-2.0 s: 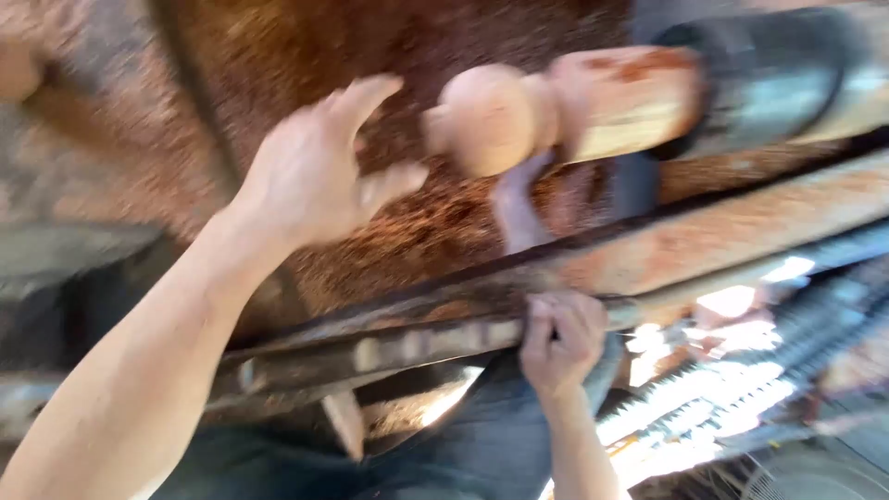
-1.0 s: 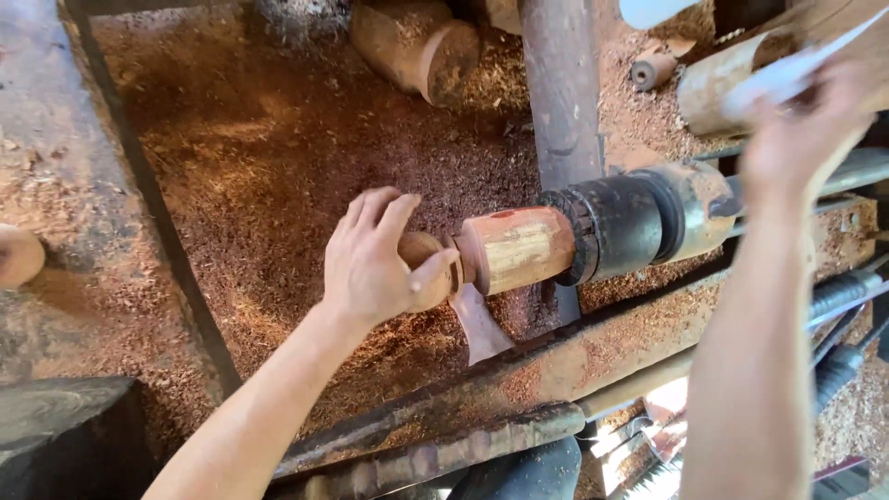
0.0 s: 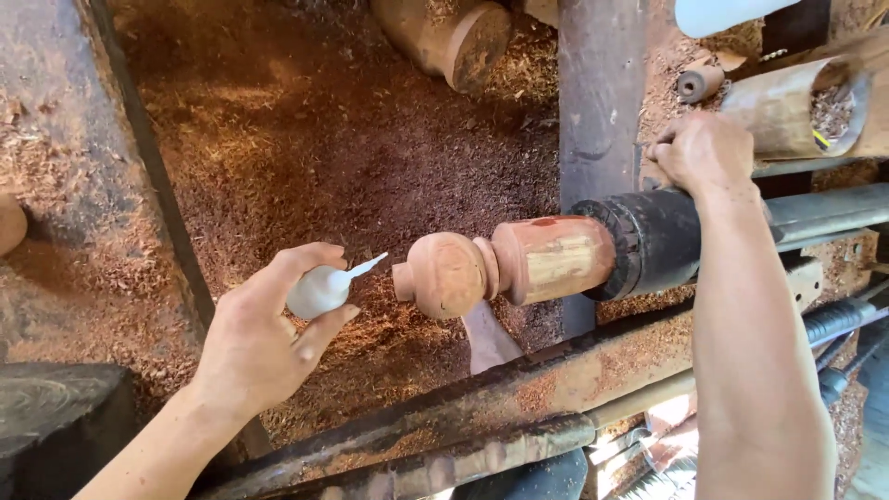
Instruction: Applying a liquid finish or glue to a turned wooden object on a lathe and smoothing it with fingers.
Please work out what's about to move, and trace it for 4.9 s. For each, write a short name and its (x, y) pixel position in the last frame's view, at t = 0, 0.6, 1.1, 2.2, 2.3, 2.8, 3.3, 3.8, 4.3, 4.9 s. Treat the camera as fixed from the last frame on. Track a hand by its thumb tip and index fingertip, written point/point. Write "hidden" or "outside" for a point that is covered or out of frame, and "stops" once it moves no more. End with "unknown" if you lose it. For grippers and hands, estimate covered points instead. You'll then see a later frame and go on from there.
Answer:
small white glue bottle: (322, 290) (313, 285) (328, 276) (335, 275) (334, 272) (351, 284) (349, 281) (342, 284) (332, 283) (326, 304)
turned wooden workpiece with ball end: (503, 265) (503, 265) (501, 264) (493, 265) (495, 267) (482, 267) (507, 266) stops
black cylindrical lathe chuck: (646, 243) (646, 243) (626, 255) (639, 248) (620, 252) (610, 253) (630, 247) (644, 246) (619, 239) (619, 239)
left hand: (350, 313)/(338, 258) (338, 302)/(330, 255) (347, 298)/(339, 247) (349, 296)/(348, 249) (351, 298)/(346, 245) (349, 307)/(357, 268) (359, 306)/(358, 257) (356, 305)/(354, 261) (353, 305)/(342, 250) (350, 322)/(344, 273)
right hand: (652, 142)/(659, 152) (692, 147)/(685, 154) (435, 317)/(453, 308) (508, 251)/(510, 229) (413, 292)/(453, 220) (437, 321)/(457, 228) (411, 322)/(484, 260) (425, 324)/(451, 300) (684, 78)/(665, 91) outside

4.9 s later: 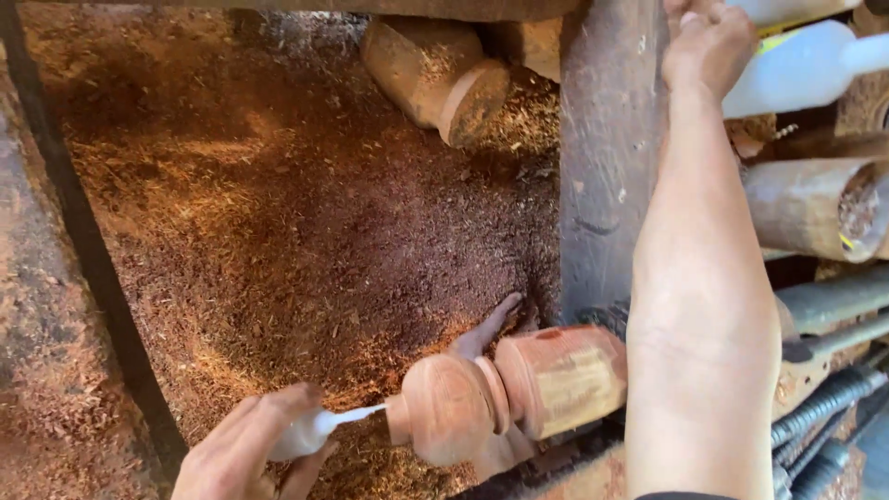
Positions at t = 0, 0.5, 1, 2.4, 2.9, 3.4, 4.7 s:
small white glue bottle: (303, 435) (307, 434) (316, 393) (311, 394) (323, 429) (301, 434) (329, 499)
turned wooden workpiece with ball end: (507, 393) (507, 393) (494, 399) (514, 371) (519, 365) (519, 372) (517, 362)
black cylindrical lathe chuck: (608, 328) (608, 328) (654, 377) (664, 373) (686, 370) (639, 384) (627, 327)
left hand: (331, 451)/(324, 395) (317, 453)/(319, 396) (327, 413)/(322, 369) (333, 419)/(321, 359) (331, 454)/(330, 404) (335, 453)/(313, 405) outside/(349, 469)
right hand: (691, 13)/(685, 8) (754, 10)/(737, 1) (447, 425)/(448, 434) (426, 432)/(412, 448) (565, 417)/(614, 335) (387, 455)/(428, 410) (593, 375)/(582, 339)

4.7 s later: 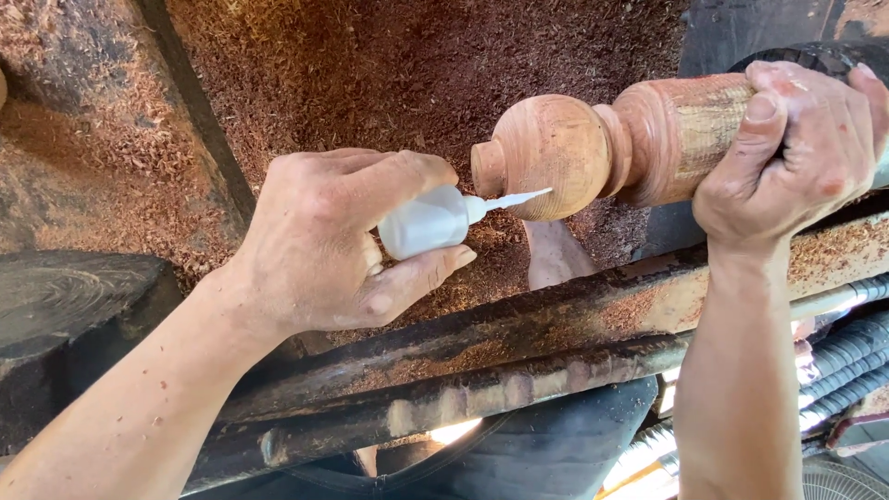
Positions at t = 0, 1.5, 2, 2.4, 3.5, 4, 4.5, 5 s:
small white glue bottle: (428, 222) (426, 219) (423, 214) (418, 203) (419, 207) (418, 200) (422, 201) (320, 122)
black cylindrical lathe chuck: (827, 60) (824, 58) (823, 57) (822, 58) (846, 122) (859, 118) stops
left hand: (462, 249)/(449, 191) (462, 247)/(448, 188) (457, 244)/(445, 186) (450, 236)/(442, 166) (455, 239)/(440, 168) (449, 232)/(435, 162) (456, 225)/(447, 162) (386, 155)/(303, 42)
right hand: (777, 102)/(746, 86) (774, 104)/(747, 77) (777, 103)/(747, 77) (777, 104)/(745, 74) (507, 267)/(550, 124) (569, 277)/(644, 177) (516, 258)/(583, 166) (471, 284)/(465, 273)

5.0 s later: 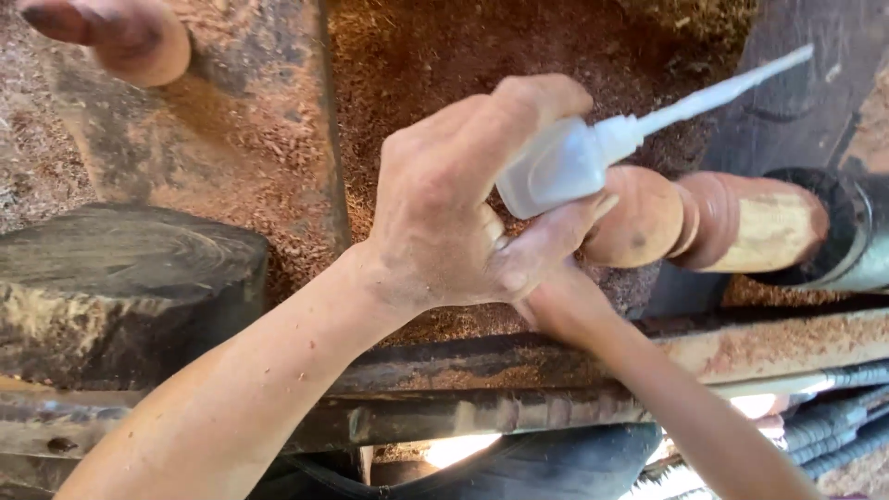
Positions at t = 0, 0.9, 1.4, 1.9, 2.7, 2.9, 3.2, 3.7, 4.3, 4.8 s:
small white glue bottle: (558, 167) (537, 152) (539, 159) (535, 153) (541, 178) (542, 225) (536, 244) (538, 250) stops
black cylindrical lathe chuck: (840, 229) (840, 229) (840, 229) (840, 229) (840, 229) (870, 235) stops
handful of sawdust: hidden (534, 315) (599, 227) (620, 206) hidden hidden hidden hidden hidden hidden
left hand: (593, 198)/(583, 117) (573, 172)/(556, 110) (571, 170)/(560, 112) (566, 176)/(553, 110) (569, 201)/(565, 141) (552, 252)/(573, 200) (548, 269)/(565, 221) stops
right hand: (514, 311)/(507, 301) (509, 318)/(512, 318) (650, 190)/(634, 190) (639, 158)/(624, 159) (638, 335)/(715, 318) (642, 288)/(729, 254) (601, 279)/(705, 216) (611, 290)/(656, 259) (647, 287)/(654, 273) (641, 285)/(647, 269)

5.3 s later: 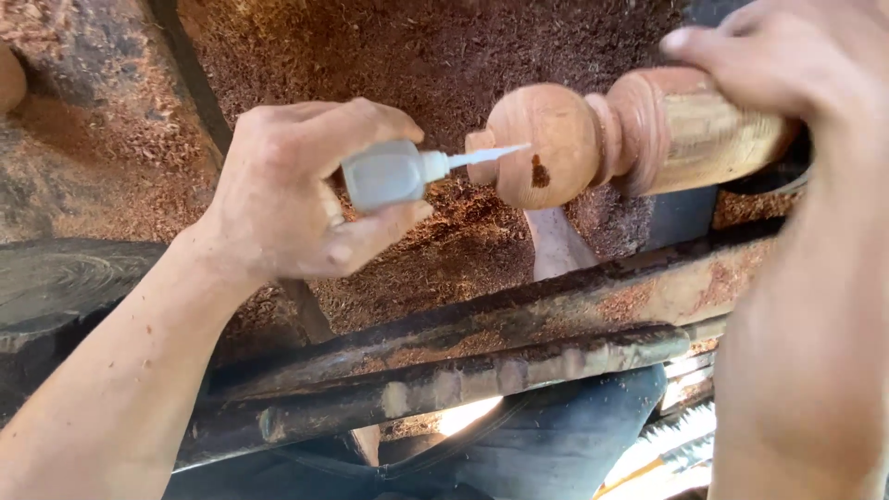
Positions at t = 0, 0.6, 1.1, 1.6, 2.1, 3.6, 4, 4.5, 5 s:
small white glue bottle: (389, 175) (373, 146) (377, 160) (367, 155) (383, 166) (439, 199) (404, 187) (429, 216) (382, 175)
turned wooden workpiece with ball end: (628, 135) (633, 135) (626, 136) (627, 140) (631, 138) hidden (603, 139) stops
black cylindrical lathe chuck: (785, 169) (876, 97) (823, 154) (774, 120) (815, 106) hidden (819, 102) stops
left hand: (414, 200)/(415, 136) (399, 174)/(385, 106) (397, 192)/(397, 128) (393, 186)/(390, 123) (408, 199)/(406, 135) (453, 227)/(455, 145) (430, 205)/(395, 165) (449, 205)/(417, 194) (413, 185)/(377, 164)
right hand: (668, 36)/(716, 64) (753, 119)/(736, 77) (743, 45)/(756, 50) (778, 48)/(767, 44) (796, 62)/(839, 26) unknown

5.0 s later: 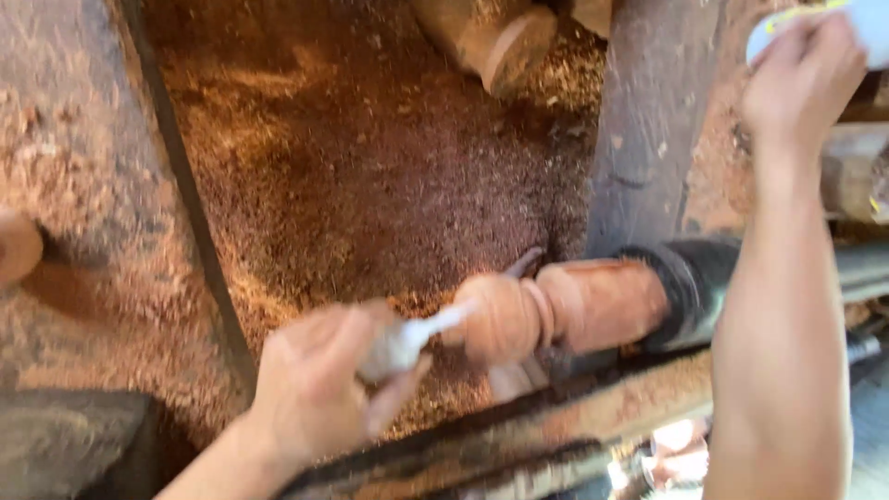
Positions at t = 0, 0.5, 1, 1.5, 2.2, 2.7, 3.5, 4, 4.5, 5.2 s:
small white glue bottle: (394, 350) (382, 332) (386, 337) (407, 390) (411, 397) (412, 399) (413, 402) (412, 404) (411, 401) (406, 390)
turned wooden workpiece with ball end: (556, 310) (556, 310) (556, 310) (556, 310) (556, 310) (556, 310) (556, 310) (556, 310) (535, 287) (559, 307)
black cylindrical lathe chuck: (683, 292) (683, 292) (683, 292) (683, 292) (683, 292) (683, 292) (683, 292) (683, 292) (657, 318) (697, 312)
left hand: (420, 359)/(390, 341) (412, 341)/(383, 309) (419, 348)/(391, 312) (435, 402)/(421, 364) (440, 409)/(427, 363) (443, 410)/(427, 363) (444, 416)/(429, 369) (445, 415)/(428, 369) (447, 413)/(426, 364) (439, 406)/(420, 358)
right hand: (802, 45)/(776, 50) (505, 346)/(511, 332) (473, 375)/(505, 335) (498, 416)/(502, 399) (488, 412)/(493, 379) (490, 412)/(494, 379) (490, 413)/(493, 382) (609, 403)/(590, 403) (595, 220)/(625, 233) (683, 338)/(705, 305)

